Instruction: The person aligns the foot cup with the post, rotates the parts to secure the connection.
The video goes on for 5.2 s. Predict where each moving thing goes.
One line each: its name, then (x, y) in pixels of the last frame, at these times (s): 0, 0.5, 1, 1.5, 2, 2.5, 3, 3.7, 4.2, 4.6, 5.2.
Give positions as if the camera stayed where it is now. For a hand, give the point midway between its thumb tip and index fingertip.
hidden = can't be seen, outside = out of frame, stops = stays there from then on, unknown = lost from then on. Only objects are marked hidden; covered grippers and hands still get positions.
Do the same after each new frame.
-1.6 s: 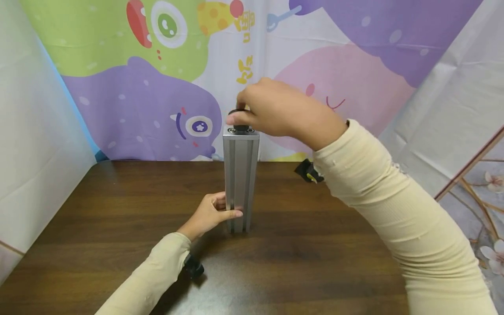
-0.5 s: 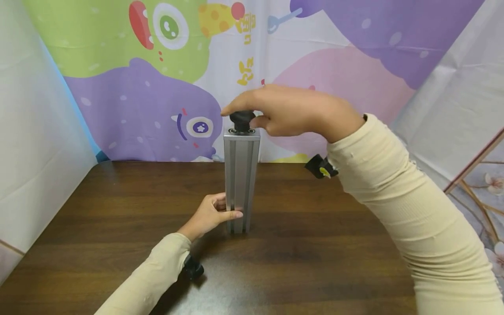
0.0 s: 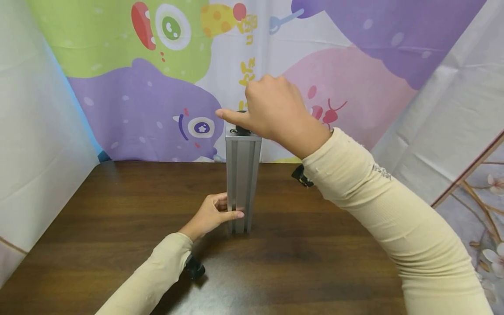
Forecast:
silver aluminum post: (242, 183) (242, 183) (242, 182) (242, 182) (242, 183) (242, 182) (243, 182) (242, 183) (243, 182) (251, 173) (267, 178)
black foot cup: (243, 123) (242, 123) (243, 122) (242, 123) (243, 123) (242, 123) (242, 124) (241, 123) (242, 123) (259, 115) (320, 144)
right hand: (238, 119) (238, 121) (241, 123) (240, 122) (236, 119) (236, 126) (236, 122) (233, 125) (235, 126) (256, 118) (313, 146)

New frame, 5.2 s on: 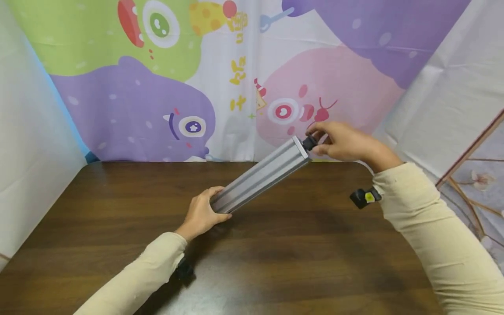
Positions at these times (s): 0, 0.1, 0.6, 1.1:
silver aluminum post: (258, 178) (254, 184) (240, 218) (239, 224)
black foot cup: (310, 143) (311, 160) (299, 214) (298, 221)
left hand: (227, 200) (218, 199) (200, 216) (200, 222)
right hand: (304, 145) (305, 162) (292, 212) (291, 219)

